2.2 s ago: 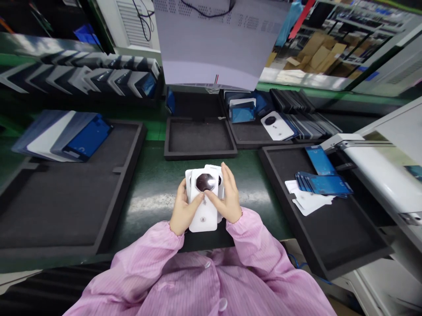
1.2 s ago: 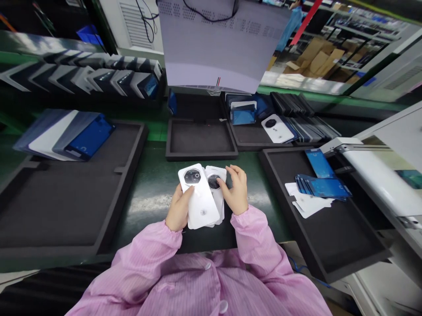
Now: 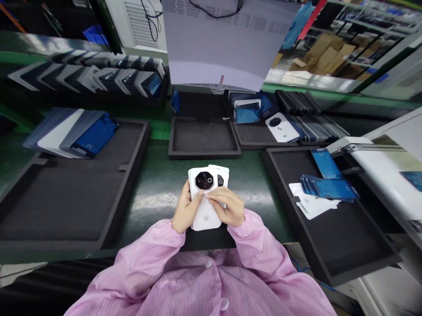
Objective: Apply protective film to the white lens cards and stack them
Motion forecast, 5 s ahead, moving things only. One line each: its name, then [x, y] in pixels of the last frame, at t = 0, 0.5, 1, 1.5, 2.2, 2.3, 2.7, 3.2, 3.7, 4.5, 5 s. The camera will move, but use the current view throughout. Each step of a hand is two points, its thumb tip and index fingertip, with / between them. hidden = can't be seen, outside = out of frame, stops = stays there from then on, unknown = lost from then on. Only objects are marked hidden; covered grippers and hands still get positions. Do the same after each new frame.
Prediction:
white phone back cover: [205, 198] [206, 199] [206, 199] [206, 198] [207, 199] [207, 199] [208, 201] [239, 185] [230, 195] hidden hidden
left hand: [203, 189]/[199, 177] [204, 191]/[199, 178] [204, 190]/[198, 178] [204, 190]/[199, 177] [204, 191]/[199, 178] [204, 192]/[198, 179] [207, 192]/[201, 178] [200, 187]/[197, 178] [195, 184]/[180, 169] [207, 196]/[195, 174] [208, 198]/[196, 174]
right hand: [211, 201]/[209, 198] [213, 201]/[209, 202] [213, 200]/[208, 203] [212, 200]/[207, 201] [210, 202]/[207, 204] [211, 201]/[207, 203] [213, 191]/[220, 172] [249, 172]/[257, 164] [233, 175]/[235, 167] [214, 185]/[217, 182] [216, 184]/[219, 183]

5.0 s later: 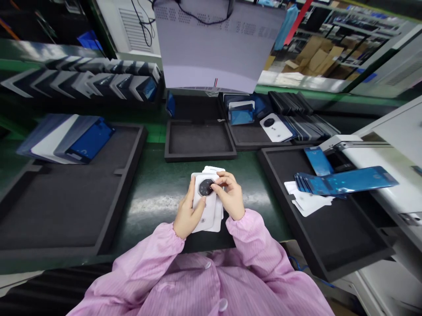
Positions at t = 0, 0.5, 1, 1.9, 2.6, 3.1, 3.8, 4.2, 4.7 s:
stack of white phone back covers: [204, 202] [201, 200] [201, 201] [201, 201] [201, 200] [201, 200] [202, 205] [201, 204] [193, 196]
white phone back cover: [204, 202] [201, 200] [201, 201] [201, 201] [201, 200] [201, 200] [204, 205] [234, 184] [215, 195]
white phone back cover: hidden hidden hidden hidden hidden hidden hidden [206, 203] [192, 195]
left hand: [205, 199]/[192, 176] [200, 191]/[187, 172] stops
right hand: [212, 185]/[215, 184] [206, 201]/[203, 203] [206, 202]/[201, 204] [205, 204]/[201, 204] [206, 203]/[200, 204] [206, 203]/[201, 204] [208, 190]/[215, 170] [250, 170]/[257, 165] [219, 179]/[224, 171]

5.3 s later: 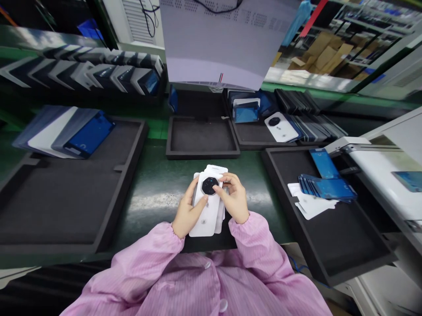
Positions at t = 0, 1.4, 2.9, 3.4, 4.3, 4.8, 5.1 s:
left hand: [206, 195]/[199, 176] [200, 191]/[191, 173] [200, 192]/[191, 174] [205, 192]/[197, 175] [206, 197]/[197, 175] [204, 195]/[194, 173] [201, 193]/[189, 171]
right hand: [215, 186]/[218, 182] [208, 203]/[205, 202] [210, 202]/[205, 202] [219, 186]/[226, 169] [213, 188]/[217, 182] [211, 198]/[210, 202] [207, 207]/[201, 208]

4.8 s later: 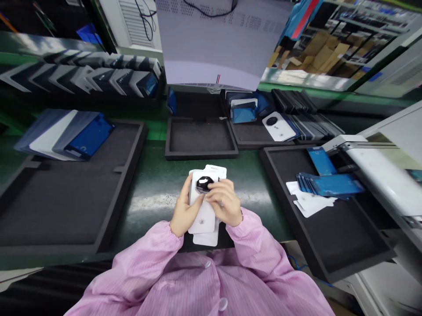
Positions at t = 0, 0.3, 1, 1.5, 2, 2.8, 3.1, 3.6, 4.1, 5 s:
stack of white phone back covers: [203, 202] [200, 200] [200, 199] [201, 199] [205, 209] [179, 248] [194, 274] [202, 246] [224, 221] [201, 202]
pile of white phone back covers: [216, 198] [216, 198] [216, 198] [216, 198] [216, 198] [216, 198] [210, 209] [216, 203] [238, 192] [236, 188]
white phone back cover: [203, 202] [201, 200] [201, 199] [201, 199] [209, 203] [209, 216] [207, 209] hidden hidden hidden
white phone back cover: hidden hidden hidden hidden hidden [178, 248] [193, 274] [201, 246] [224, 221] [201, 202]
left hand: [203, 194]/[193, 173] [200, 192]/[188, 171] [199, 193]/[188, 171] [199, 193]/[188, 171] [208, 197]/[199, 176] [181, 239]/[166, 207] [196, 263]/[181, 228] [207, 238]/[189, 208] [235, 214]/[221, 187] [204, 192]/[193, 172]
right hand: [210, 197]/[209, 201] [206, 206]/[200, 206] [207, 207]/[201, 211] [207, 206]/[201, 210] [211, 188]/[218, 173] [209, 199]/[214, 187] [209, 196]/[207, 183] [210, 189]/[214, 167] [242, 179]/[246, 168] [244, 175]/[257, 163]

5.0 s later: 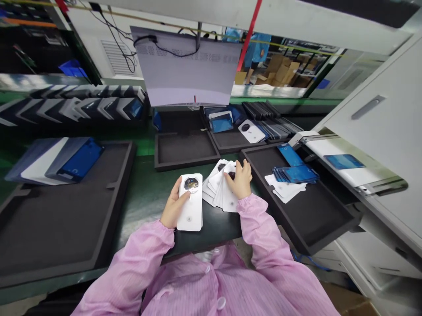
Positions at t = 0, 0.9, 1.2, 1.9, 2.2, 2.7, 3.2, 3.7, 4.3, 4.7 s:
stack of white phone back covers: [191, 202] [191, 201] [189, 199] [187, 195] [187, 195] [187, 196] [193, 203] [179, 195] [190, 199] [187, 198]
white phone back cover: [191, 202] [192, 203] [190, 202] [189, 200] [189, 200] [189, 200] [196, 204] [219, 182] [208, 184] [208, 184]
white phone back cover: hidden hidden hidden hidden hidden hidden hidden [180, 195] [191, 198] [188, 198]
left hand: [191, 191]/[181, 178] [192, 196]/[183, 180] [187, 193]/[177, 179] [186, 194]/[174, 179] [185, 194]/[173, 179] [186, 194]/[174, 179] [192, 194]/[181, 181] [177, 186]/[163, 178] [190, 196]/[184, 181] [185, 191]/[174, 178]
right hand: [226, 174]/[235, 162] [198, 183]/[199, 185] [194, 196]/[190, 199] [195, 205]/[191, 201] [195, 205]/[191, 201] [194, 197]/[190, 196] [195, 189]/[197, 173] [225, 169]/[230, 161] [196, 185]/[200, 184] [191, 200]/[189, 202]

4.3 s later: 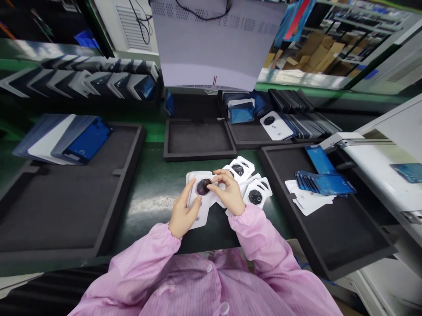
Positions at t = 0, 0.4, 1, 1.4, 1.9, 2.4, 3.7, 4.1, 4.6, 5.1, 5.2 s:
stack of white phone back covers: [199, 199] [196, 199] [196, 198] [195, 197] [195, 197] [195, 198] [190, 194] [199, 201] [196, 200] stops
white phone back cover: [200, 199] [197, 199] [196, 197] [195, 197] [196, 197] [195, 197] [228, 183] [224, 183] stops
left hand: [200, 197]/[195, 179] [195, 191]/[184, 173] [194, 192]/[184, 174] [194, 192]/[183, 174] [194, 192]/[183, 174] [195, 193]/[184, 174] [189, 188]/[179, 173] [199, 197]/[195, 181] [197, 193]/[179, 174] stops
right hand: [207, 185]/[212, 184] [201, 203]/[198, 205] [201, 203]/[197, 203] [201, 202]/[197, 203] [202, 203]/[197, 205] [202, 201]/[198, 202] [235, 170]/[240, 165] [210, 183]/[214, 180] [203, 200]/[202, 203] [204, 206]/[199, 207] [204, 206]/[199, 207]

